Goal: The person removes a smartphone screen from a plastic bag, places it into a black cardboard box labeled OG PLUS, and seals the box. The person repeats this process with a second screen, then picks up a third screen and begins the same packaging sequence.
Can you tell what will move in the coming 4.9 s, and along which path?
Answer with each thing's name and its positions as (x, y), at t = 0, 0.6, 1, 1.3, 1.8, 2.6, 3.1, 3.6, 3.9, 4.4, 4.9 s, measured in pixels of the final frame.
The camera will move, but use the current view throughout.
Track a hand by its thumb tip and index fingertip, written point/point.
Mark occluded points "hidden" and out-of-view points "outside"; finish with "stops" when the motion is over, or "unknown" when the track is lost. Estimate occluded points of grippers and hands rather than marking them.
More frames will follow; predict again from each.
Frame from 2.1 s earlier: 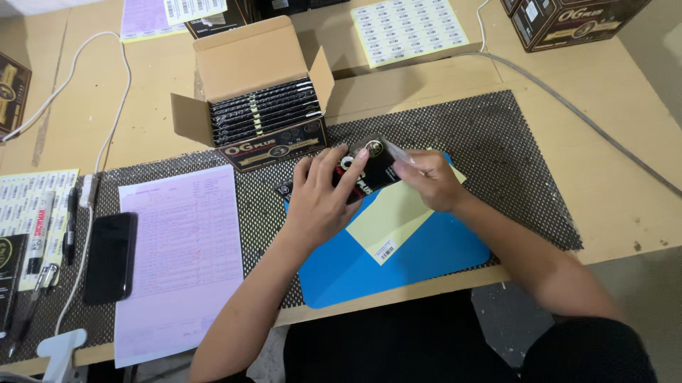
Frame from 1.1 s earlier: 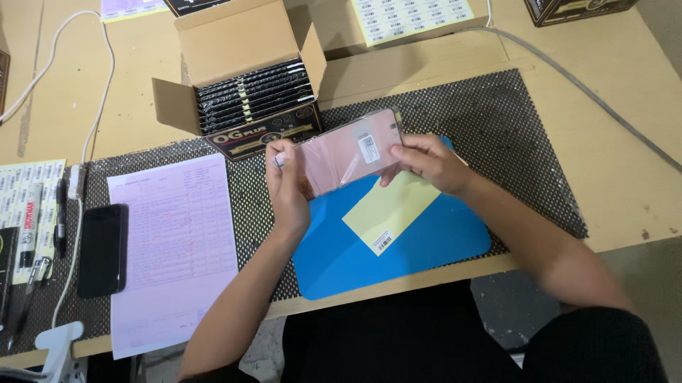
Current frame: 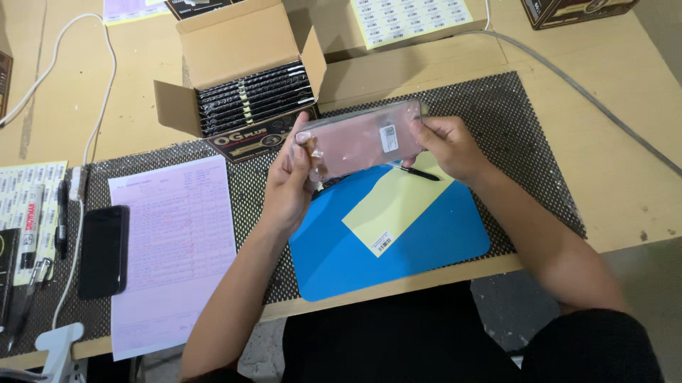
smartphone screen with pink back: (362, 143) (377, 136) (454, 74) (420, 118) (397, 160) (383, 128) (387, 139) (377, 148) (393, 133) (406, 125) (412, 131)
clear plastic bag: (357, 143) (348, 141) (335, 137) (325, 152) (306, 162) stops
left hand: (296, 145)/(301, 114) (274, 137)/(306, 119) (277, 151)/(288, 144) (308, 144)/(289, 121) (316, 159)/(263, 108) (347, 172)/(356, 156) (359, 186)/(361, 172) (347, 190)/(349, 180) (357, 194)/(361, 179) (385, 208)/(396, 205) (369, 214)/(390, 218)
right hand: (409, 122)/(407, 153) (435, 100)/(426, 150) (520, 62)/(483, 60) (457, 104)/(459, 118) (426, 139)/(440, 159) (390, 172)/(379, 154) (391, 178)/(383, 169) (380, 183)/(374, 177) (396, 171)/(391, 164) (417, 152)/(411, 146) (421, 165)/(416, 153)

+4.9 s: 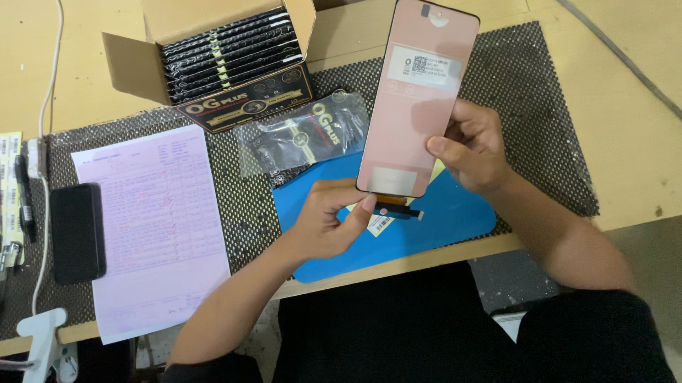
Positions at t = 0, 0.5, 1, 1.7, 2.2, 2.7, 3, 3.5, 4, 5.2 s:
smartphone screen with pink back: (418, 99) (415, 96) (423, 81) (433, 73) (420, 79) (420, 92) (419, 90) (362, 150) (378, 108) (328, 65)
left hand: (367, 196)/(390, 201) (380, 194)/(390, 185) (387, 188)/(392, 177) (377, 182)/(350, 131) (381, 188)/(360, 155) (375, 175)/(378, 168) (376, 177)/(378, 167) (366, 179)/(373, 180) (357, 158)/(366, 143) (325, 140)/(305, 114)
right hand: (427, 139)/(422, 126) (419, 139)/(416, 132) (430, 125)/(434, 125) (429, 119)/(430, 115) (423, 127)/(424, 127) (405, 146)/(410, 108) (402, 144)/(408, 105) (387, 147)/(368, 149) (382, 141)/(372, 134) (384, 166)/(377, 166)

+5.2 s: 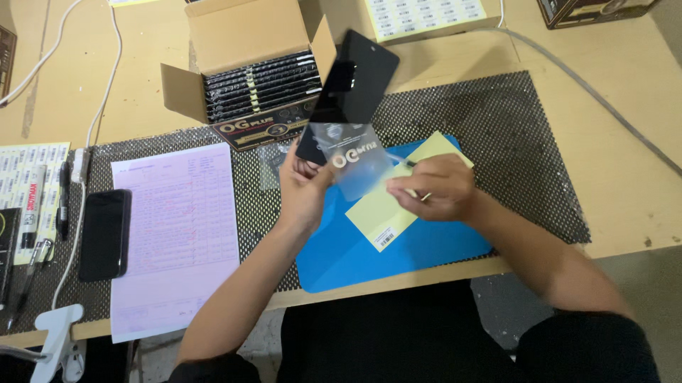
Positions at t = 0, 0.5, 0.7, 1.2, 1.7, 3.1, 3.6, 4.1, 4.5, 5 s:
smartphone screen with pink back: (347, 98) (350, 88) (356, 89) (352, 86) (340, 82) (393, 173) (379, 134) (376, 121) (378, 121) (389, 129)
clear OG PLUS protective film: (357, 160) (382, 148) (380, 158) (369, 168) (364, 166) (393, 156) (393, 135) (376, 121) (378, 121) (389, 129)
left hand: (340, 160)/(324, 137) (344, 166)/(322, 133) (346, 169)/(320, 134) (343, 175)/(313, 129) (336, 157)/(308, 123) (343, 158)/(331, 183) (337, 154)/(357, 150) (337, 152)/(356, 136) (345, 160)/(354, 135) (355, 170)/(365, 148)
right hand: (392, 184)/(386, 183) (453, 125)/(451, 121) (451, 137)/(450, 131) (434, 164)/(431, 158) (432, 164)/(430, 158) (456, 122)/(453, 132) (456, 109)/(454, 118) (377, 187)/(361, 169) (392, 149)/(374, 136) (456, 91)/(441, 71)

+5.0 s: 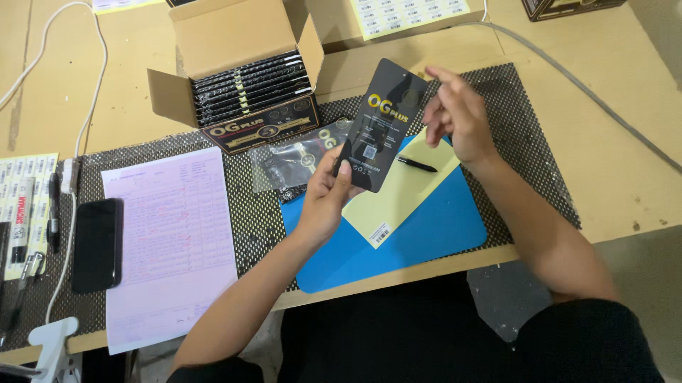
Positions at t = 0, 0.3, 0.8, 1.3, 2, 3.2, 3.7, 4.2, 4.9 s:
smartphone screen with pink back: (379, 124) (388, 132) (373, 161) (375, 164) (367, 180) (370, 194) (367, 194) (368, 195) (342, 140)
clear OG PLUS protective film: (379, 124) (388, 132) (373, 161) (375, 164) (367, 180) (370, 194) (367, 194) (368, 195) hidden
left hand: (347, 166)/(357, 145) (363, 178)/(364, 155) (379, 179)/(374, 177) (374, 179)/(375, 184) (373, 179)/(369, 176) (339, 163)/(348, 183) (350, 165)/(353, 185) (362, 166)/(365, 184) (374, 185)/(339, 137)
right hand: (444, 85)/(428, 65) (395, 136)/(385, 131) (382, 162)/(380, 166) (386, 170)/(380, 168) (380, 183)/(371, 182) (383, 193)/(372, 192) (371, 176)/(364, 170) (402, 129)/(372, 147) (358, 193)/(357, 165)

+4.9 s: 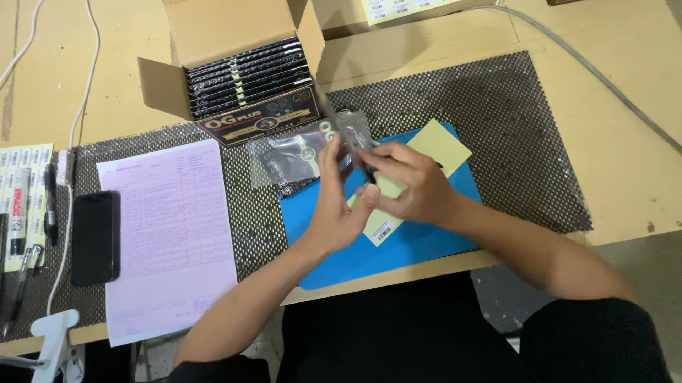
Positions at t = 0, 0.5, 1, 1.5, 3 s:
smartphone screen with pink back: (343, 133) (354, 133) (385, 105) (383, 104) (335, 130)
left hand: (376, 182)/(340, 130) (336, 163)/(349, 130) (384, 197)/(401, 191) (387, 196)/(400, 192) (351, 171)/(326, 133)
right hand: (360, 189)/(359, 159) (383, 176)/(374, 161) (406, 157)/(396, 142) (406, 153)/(397, 140) (388, 212)/(392, 205)

